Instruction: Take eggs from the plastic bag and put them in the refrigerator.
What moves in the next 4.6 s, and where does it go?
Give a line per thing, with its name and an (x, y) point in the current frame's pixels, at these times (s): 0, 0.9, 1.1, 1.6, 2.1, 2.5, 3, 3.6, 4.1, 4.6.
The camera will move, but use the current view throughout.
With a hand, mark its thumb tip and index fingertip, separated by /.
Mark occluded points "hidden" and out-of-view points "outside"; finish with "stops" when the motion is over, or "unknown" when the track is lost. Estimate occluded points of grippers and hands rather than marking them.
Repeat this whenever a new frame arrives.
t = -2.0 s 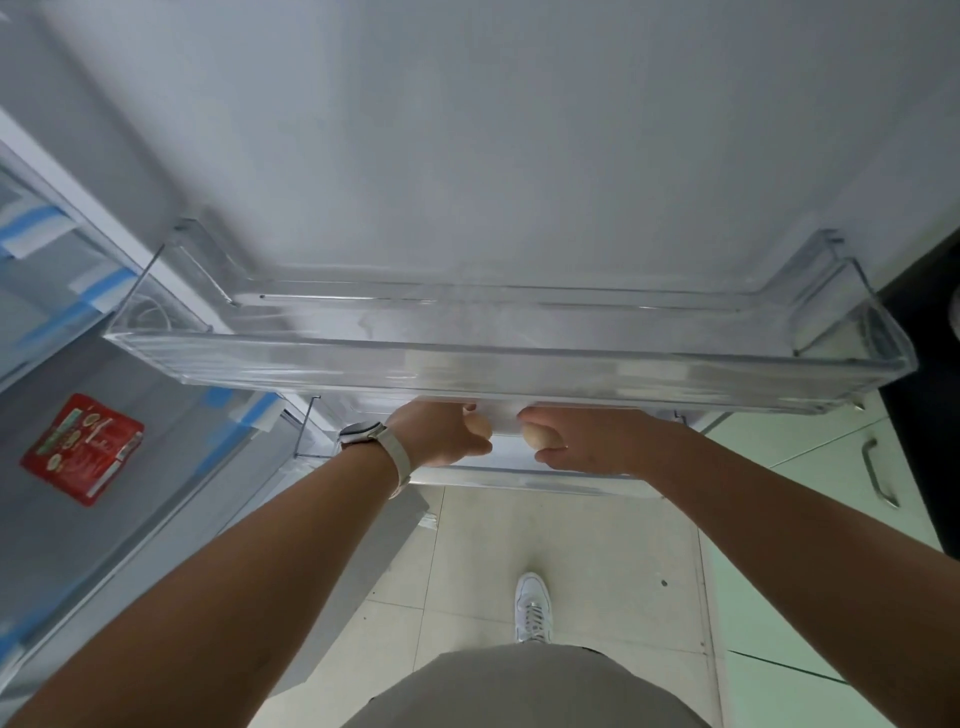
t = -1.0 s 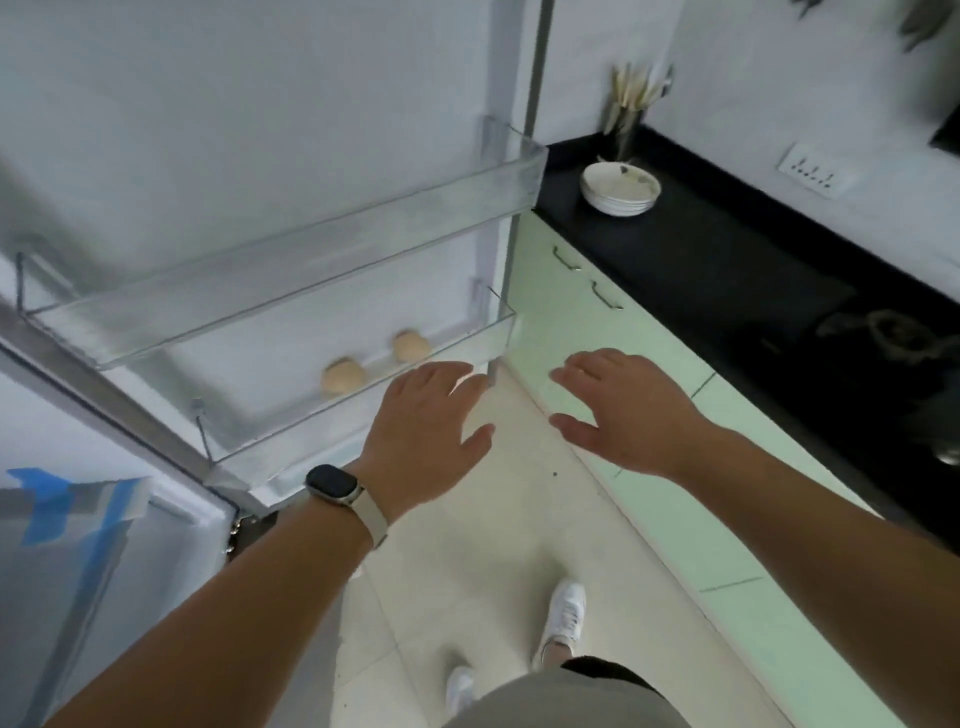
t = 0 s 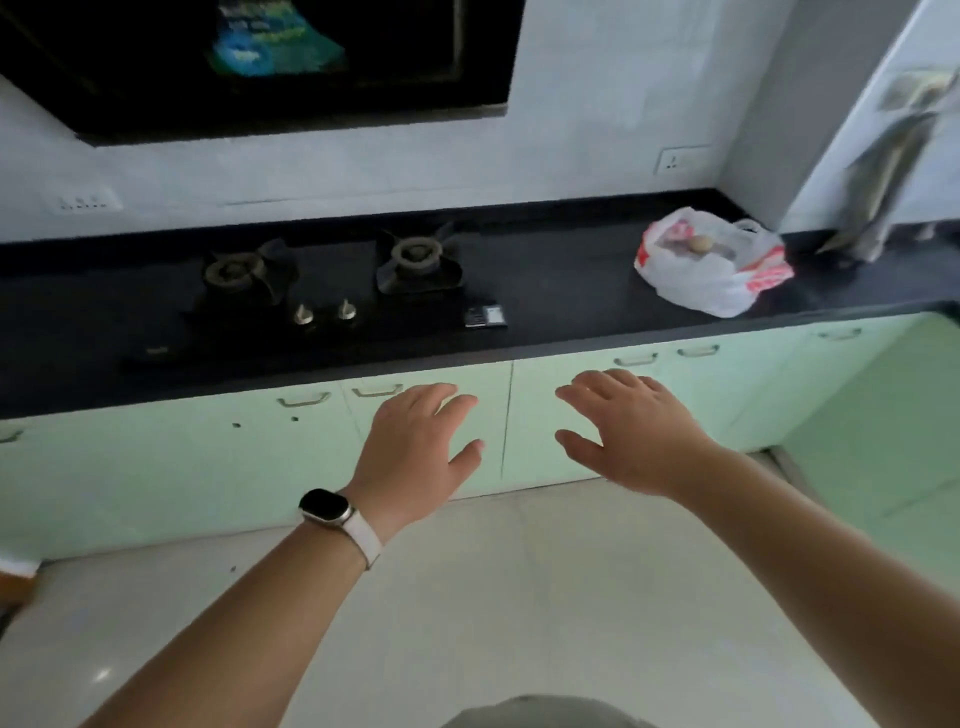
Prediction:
brown egg: (701, 243) (701, 243) (701, 243) (701, 243) (701, 243) (701, 243) (701, 243) (702, 239) (722, 208) (704, 209)
left hand: (478, 440)/(467, 406) (705, 328)/(696, 316) (689, 280)/(684, 273) (674, 246)/(675, 234) (697, 229)/(697, 221) (709, 238)/(703, 235) (708, 227)/(700, 224) (703, 231)/(697, 232) (708, 203)/(713, 209) (690, 201)/(701, 201)
right hand: (562, 435)/(566, 397) (784, 345)/(790, 328) (761, 286)/(770, 274) (730, 243)/(739, 236) (743, 222)/(746, 218) (739, 232)/(734, 230) (719, 239)/(716, 237) (701, 238)/(703, 238) (717, 208)/(717, 201) (701, 206)/(706, 190)

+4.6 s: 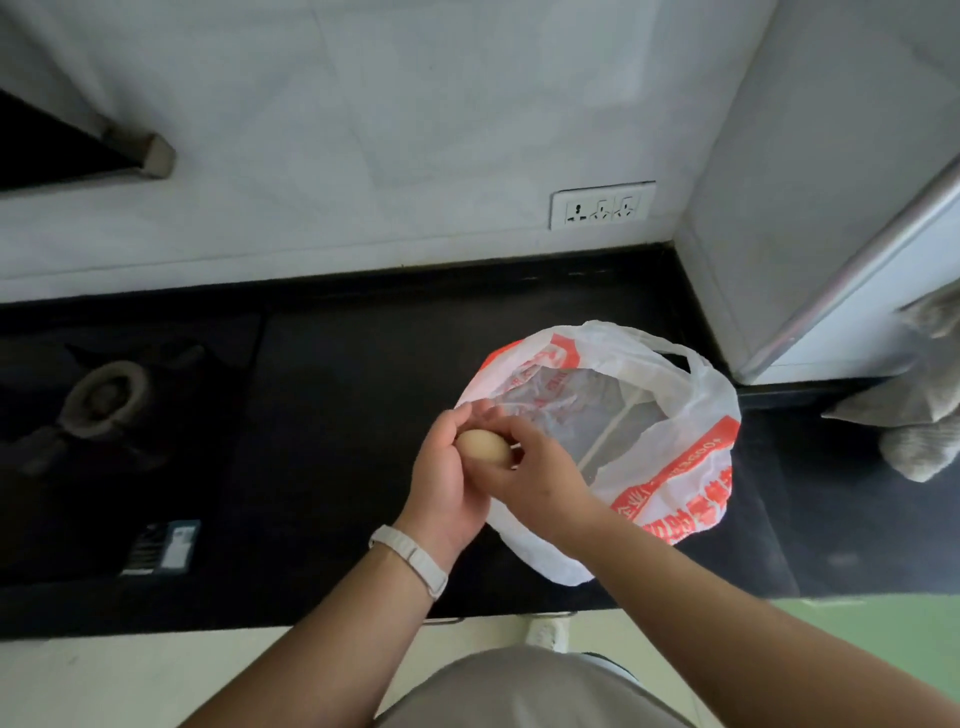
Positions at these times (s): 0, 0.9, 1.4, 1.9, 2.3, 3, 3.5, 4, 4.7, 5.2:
brown egg: (485, 447) outside outside outside outside hidden hidden hidden hidden outside
left hand: (473, 410)/(499, 409) outside outside outside outside unknown
right hand: (463, 457)/(471, 426) outside outside outside outside unknown

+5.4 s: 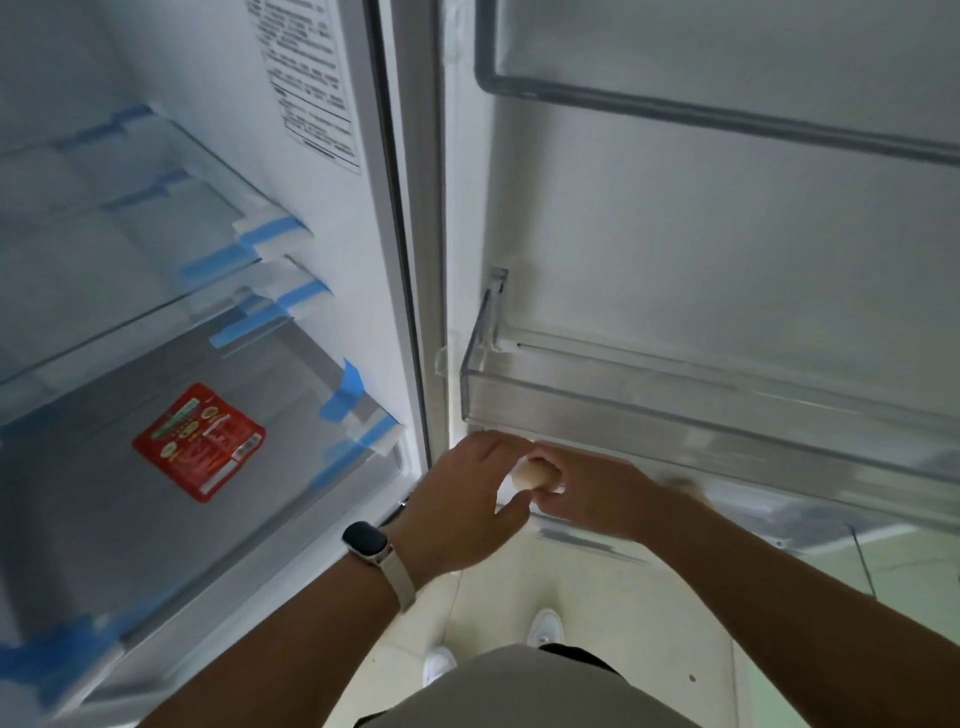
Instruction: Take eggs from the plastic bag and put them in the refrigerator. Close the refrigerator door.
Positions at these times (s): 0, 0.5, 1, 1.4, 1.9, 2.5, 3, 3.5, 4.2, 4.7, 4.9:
gray refrigerator door with clear shelves: (713, 263) (713, 263) (713, 263) (713, 263) (713, 263) (713, 263) (713, 263) (713, 263) (696, 186) (715, 263) (732, 331)
left hand: (528, 493)/(533, 447) (510, 515)/(507, 470) (504, 520)/(497, 469) (558, 551)/(556, 492) (760, 651)/(721, 571) outside outside outside outside unknown
right hand: (533, 496)/(526, 459) (537, 503)/(535, 482) (546, 491)/(543, 459) (604, 532)/(599, 490) (834, 646)/(785, 562) outside outside outside outside outside unknown

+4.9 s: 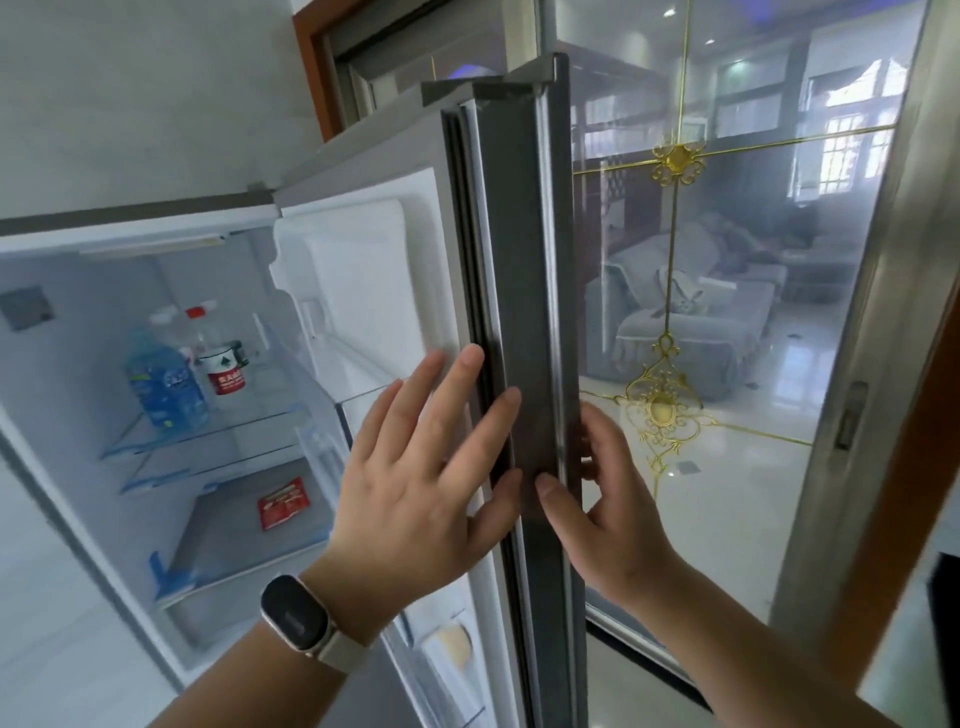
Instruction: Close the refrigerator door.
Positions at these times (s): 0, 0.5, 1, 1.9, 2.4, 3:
gray refrigerator door with clear shelves: (427, 435) (364, 489) (248, 475) (218, 414) (227, 372) (246, 350)
left hand: (510, 456)/(500, 383) (214, 587)/(148, 489) outside outside outside outside
right hand: (542, 472)/(555, 398) (246, 605)/(295, 496) outside (12, 509)/outside (43, 465)/(6, 441) (59, 440)/(36, 416)

